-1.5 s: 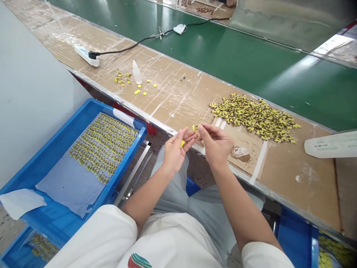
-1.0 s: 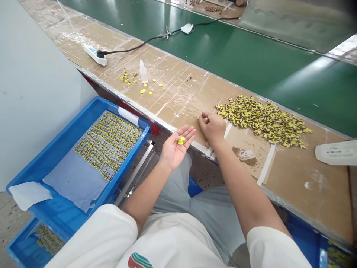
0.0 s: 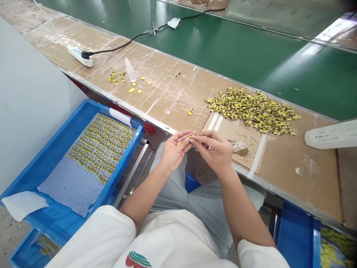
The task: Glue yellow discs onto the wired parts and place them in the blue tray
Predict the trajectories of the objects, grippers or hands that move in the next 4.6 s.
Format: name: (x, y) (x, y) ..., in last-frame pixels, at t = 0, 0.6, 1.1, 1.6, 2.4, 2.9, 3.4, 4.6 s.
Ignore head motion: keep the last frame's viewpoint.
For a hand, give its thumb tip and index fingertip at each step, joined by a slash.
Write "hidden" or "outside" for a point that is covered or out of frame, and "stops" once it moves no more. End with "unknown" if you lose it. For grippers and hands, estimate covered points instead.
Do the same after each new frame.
handful of yellow discs: (178, 144) hidden hidden hidden (208, 150) (206, 136) (211, 128) hidden
yellow disc: (191, 138) (218, 157) (225, 159) (226, 158) (214, 141) (214, 128) (218, 120) (220, 121)
yellow and brown wired part: hidden hidden hidden hidden hidden (276, 120) (288, 143) (269, 139)
left hand: (191, 138)/(191, 131) (218, 158)/(222, 155) (225, 160)/(228, 156) (227, 161)/(227, 156) (214, 141)/(213, 137) (214, 128)/(213, 124) (219, 121)/(218, 117) (221, 123)/(221, 119)
right hand: (195, 142)/(193, 137) (220, 162)/(223, 161) (227, 167)/(230, 163) (226, 167)/(229, 163) (249, 118)/(250, 118) (283, 116)/(274, 118) (290, 146)/(283, 141) (271, 142)/(276, 138)

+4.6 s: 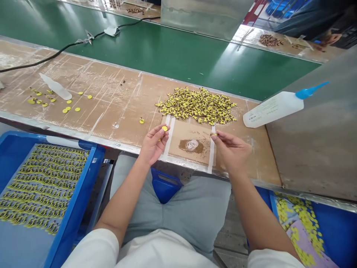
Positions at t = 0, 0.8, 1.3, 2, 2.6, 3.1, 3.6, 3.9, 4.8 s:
yellow disc: (165, 128) (163, 129) (163, 129) (164, 130) (183, 151) (183, 154) (182, 155) (182, 154) (179, 153)
yellow and brown wired part: (211, 134) (191, 142) (194, 142) (195, 140) (189, 150) (187, 155) (185, 155) (184, 155) (179, 155)
left hand: (165, 130)/(165, 125) (163, 130)/(164, 126) (162, 130)/(164, 126) (164, 131)/(165, 127) (182, 150)/(185, 146) (183, 153)/(186, 148) (182, 153)/(185, 148) (182, 154)/(185, 149) (180, 154)/(182, 148)
right hand: (213, 137)/(217, 131) (194, 142)/(196, 139) (197, 142)/(198, 138) (199, 141)/(203, 137) (195, 150)/(200, 147) (193, 154)/(197, 150) (191, 154)/(196, 151) (189, 155)/(195, 152) (185, 157)/(189, 153)

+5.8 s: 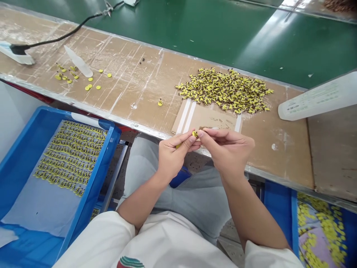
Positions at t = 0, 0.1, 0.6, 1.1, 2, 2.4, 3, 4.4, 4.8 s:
handful of yellow discs: (177, 147) (176, 145) (160, 138) (154, 134) (145, 131) (148, 133) (155, 138) (169, 143) (170, 144)
yellow disc: (194, 134) (193, 133) (176, 127) (168, 122) (167, 111) (166, 106) stops
yellow and brown wired part: (196, 134) (194, 133) (175, 126) (166, 120) (166, 105) stops
yellow disc: hidden hidden hidden hidden hidden hidden (158, 133) (182, 137) (184, 136)
left hand: (196, 137)/(194, 128) (194, 136)/(192, 126) (175, 129)/(174, 123) (165, 124)/(165, 118) (145, 125)/(149, 115) (146, 124)/(152, 116) (159, 130)/(163, 120) (181, 138)/(181, 131) (184, 138)/(185, 132)
right hand: (200, 132)/(205, 130) (197, 131)/(202, 128) (176, 125)/(180, 122) (166, 119)/(171, 115) (165, 106)/(168, 102) (157, 130)/(154, 122) (162, 137)/(162, 132) (182, 141)/(187, 129) (185, 140)/(189, 131)

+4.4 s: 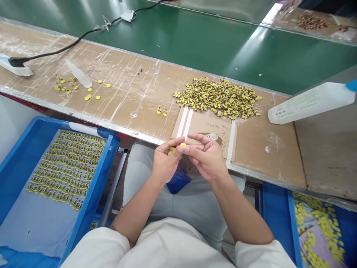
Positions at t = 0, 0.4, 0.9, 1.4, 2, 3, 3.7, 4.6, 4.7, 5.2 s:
handful of yellow discs: (171, 151) (172, 152) (172, 153) (171, 155) (173, 134) hidden (180, 141) (180, 141) (180, 138) (193, 144)
yellow disc: (183, 145) (185, 144) (190, 147) (177, 137) (182, 127) (186, 123) (186, 124) (187, 124) (188, 124) (205, 139)
yellow and brown wired part: hidden hidden hidden (220, 114) (223, 113) (216, 134) (222, 132) (214, 135) (216, 135) (236, 137)
left hand: (183, 146)/(182, 139) (185, 146)/(185, 139) (190, 147)/(192, 142) (176, 136)/(176, 133) (183, 130)/(182, 123) (187, 123)/(187, 119) (187, 124)/(186, 119) (188, 124)/(187, 121) (190, 125)/(188, 122) (205, 139)/(204, 134)
right hand: (184, 149)/(188, 136) (186, 148)/(189, 138) (194, 150)/(195, 140) (220, 118)/(223, 112) (222, 116)/(225, 109) (218, 136)/(221, 132) (223, 134)/(226, 130) (216, 135)/(218, 133) (218, 134)/(221, 132) (240, 135)/(242, 133)

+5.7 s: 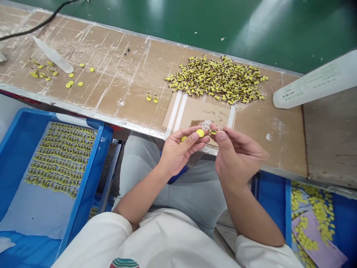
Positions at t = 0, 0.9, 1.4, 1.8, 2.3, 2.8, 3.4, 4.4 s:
handful of yellow discs: (184, 139) (181, 141) (179, 141) (177, 141) (168, 143) (158, 142) (146, 135) (142, 139)
yellow disc: (200, 133) (199, 135) (198, 134) (195, 133) (188, 133) (178, 129) (163, 122) (160, 103)
yellow and brown wired part: (214, 132) (203, 135) (200, 135) (197, 133) (190, 132) (180, 129) (165, 121) (161, 100)
left hand: (200, 133)/(202, 128) (199, 135)/(200, 129) (198, 135)/(198, 130) (196, 135)/(196, 129) (188, 136)/(187, 127) (176, 133)/(175, 126) (156, 124)/(158, 120) (135, 123)/(145, 116)
right hand: (217, 133)/(224, 129) (207, 135)/(214, 131) (204, 137)/(211, 132) (200, 136)/(206, 131) (192, 132)/(198, 128) (179, 129)/(185, 125) (160, 121)/(165, 115) (153, 116)/(153, 108)

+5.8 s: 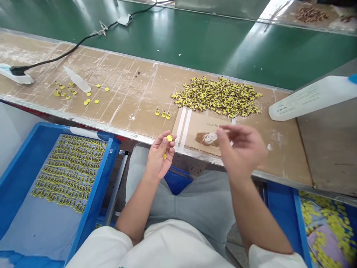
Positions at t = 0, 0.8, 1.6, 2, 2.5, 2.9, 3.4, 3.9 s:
handful of yellow discs: (165, 156) (172, 150) hidden hidden (178, 144) (178, 145) hidden hidden
yellow disc: (170, 138) (180, 132) (184, 126) (184, 127) (184, 127) (186, 128) (200, 141) (202, 144)
yellow and brown wired part: hidden (227, 112) (212, 134) (219, 133) (214, 134) (218, 134) (226, 140) (209, 143)
left hand: (168, 138)/(168, 134) (179, 132)/(179, 127) (182, 124)/(185, 123) (182, 125)/(186, 123) (182, 126)/(186, 123) (186, 128)/(187, 124) (198, 140)/(199, 136) (202, 143)/(204, 139)
right hand: (218, 130)/(223, 127) (227, 114)/(228, 110) (215, 133)/(217, 132) (221, 133)/(224, 129) (214, 134)/(216, 130) (221, 132)/(224, 129) (231, 140)/(235, 138) (213, 143)/(219, 141)

